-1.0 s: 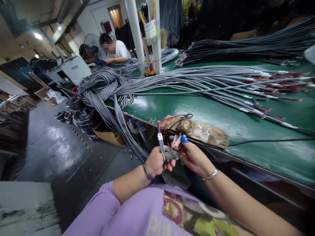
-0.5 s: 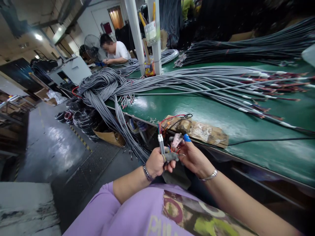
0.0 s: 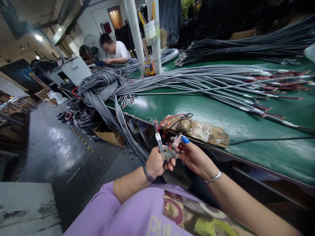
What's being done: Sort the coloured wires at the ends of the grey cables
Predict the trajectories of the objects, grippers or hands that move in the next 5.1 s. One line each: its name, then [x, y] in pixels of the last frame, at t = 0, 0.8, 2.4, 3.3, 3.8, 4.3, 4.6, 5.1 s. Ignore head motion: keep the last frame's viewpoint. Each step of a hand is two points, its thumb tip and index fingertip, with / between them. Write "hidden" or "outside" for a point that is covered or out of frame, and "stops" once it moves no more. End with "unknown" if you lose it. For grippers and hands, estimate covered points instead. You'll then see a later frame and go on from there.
grey cable ends with coloured wires: [160, 144] [160, 144] [159, 144] [157, 146] [159, 145] [158, 149] [167, 156] [159, 149]
left hand: [178, 151]/[173, 156] [177, 153]/[172, 158] [175, 149]/[172, 156] [173, 149]/[171, 157] [174, 148]/[172, 156] [174, 155]/[171, 160] [181, 164]/[176, 168] [173, 154]/[171, 161]
right hand: [180, 137]/[176, 142] [184, 136]/[176, 142] [182, 135]/[174, 142] [183, 135]/[175, 141] [182, 134]/[175, 141] [181, 143]/[176, 151] [171, 158]/[174, 161] [174, 156]/[175, 158]

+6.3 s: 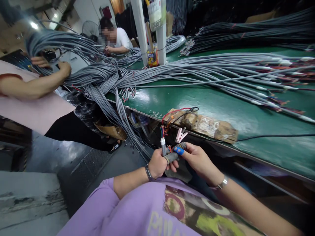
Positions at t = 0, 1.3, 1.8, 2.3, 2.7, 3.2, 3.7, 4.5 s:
grey cable ends with coloured wires: [163, 147] [161, 140] [158, 141] [162, 142] [161, 141] [156, 142] [160, 143] [163, 144]
left hand: [179, 153]/[176, 158] [179, 145]/[177, 152] [177, 144]/[175, 149] [179, 144]/[178, 150] [179, 144]/[178, 150] [174, 145]/[172, 149] [174, 141]/[173, 147] [179, 144]/[176, 151]
right hand: [174, 149]/[176, 152] [191, 129]/[175, 135] [187, 130]/[180, 137] [187, 130]/[175, 140] [188, 130]/[178, 135] [188, 131]/[180, 138] [185, 129]/[178, 133] [188, 128]/[179, 132]

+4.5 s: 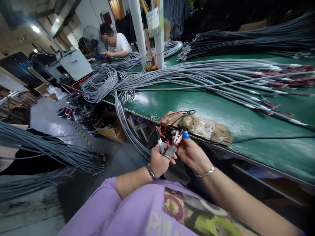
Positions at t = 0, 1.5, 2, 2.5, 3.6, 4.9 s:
grey cable ends with coloured wires: [161, 146] [158, 146] [160, 142] [159, 145] [193, 175] [171, 166]
left hand: [177, 146]/[174, 153] [176, 149]/[174, 156] [177, 145]/[175, 151] [176, 148]/[174, 155] [198, 187]/[197, 189] [185, 173]/[180, 176]
right hand: [185, 131]/[176, 134] [187, 137]/[180, 145] [184, 132]/[173, 140] unknown

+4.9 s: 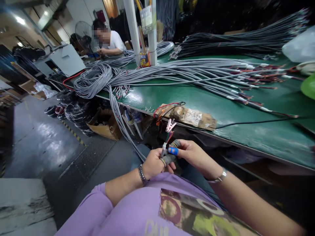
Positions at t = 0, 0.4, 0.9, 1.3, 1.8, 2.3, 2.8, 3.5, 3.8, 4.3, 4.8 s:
grey cable ends with coloured wires: [164, 151] [152, 144] [151, 137] [157, 130] [159, 131] [156, 134] [156, 131] [158, 132] [157, 137] [156, 132] [155, 133]
left hand: [177, 156]/[172, 161] [165, 144]/[164, 150] [164, 140]/[161, 148] [170, 135]/[168, 142] [172, 136]/[169, 142] [170, 138]/[166, 145] [170, 134]/[167, 141] [172, 135]/[167, 143] [171, 138]/[166, 147] [169, 132]/[166, 140] [168, 134]/[164, 142]
right hand: [168, 150]/[171, 152] [167, 147]/[169, 149] [179, 129]/[173, 138] [174, 122]/[170, 133] [174, 119]/[167, 125] [175, 121]/[168, 127] [172, 123]/[167, 127] [174, 121]/[168, 127] stops

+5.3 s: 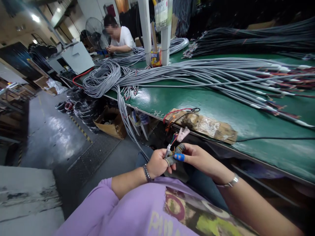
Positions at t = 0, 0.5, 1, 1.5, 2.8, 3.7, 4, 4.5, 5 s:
grey cable ends with coloured wires: [167, 151] [167, 154] [168, 155] [161, 148] [165, 150] stops
left hand: [180, 159]/[175, 163] [182, 162]/[174, 166] [180, 162]/[175, 165] [175, 153]/[171, 159] [179, 156]/[171, 161] stops

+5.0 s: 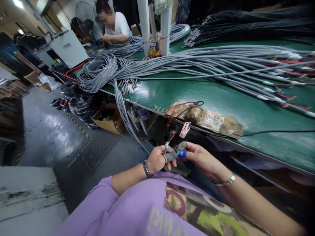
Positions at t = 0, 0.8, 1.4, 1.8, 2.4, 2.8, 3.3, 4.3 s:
grey cable ends with coloured wires: [166, 148] [155, 140] [168, 149] [163, 142] [169, 137] [170, 139] [166, 137] [165, 142]
left hand: [179, 154]/[174, 161] [166, 142]/[162, 147] [182, 157]/[172, 162] [180, 146]/[173, 152] [186, 140]/[178, 146] [186, 144]/[178, 149] [183, 142]/[176, 147] [180, 145]/[174, 152]
right hand: [177, 152]/[180, 153] [184, 145]/[185, 146] [175, 147]/[178, 150] [194, 129]/[183, 137] [192, 121]/[180, 131] [194, 122]/[181, 131] [193, 121]/[180, 129] [185, 142]/[184, 147]

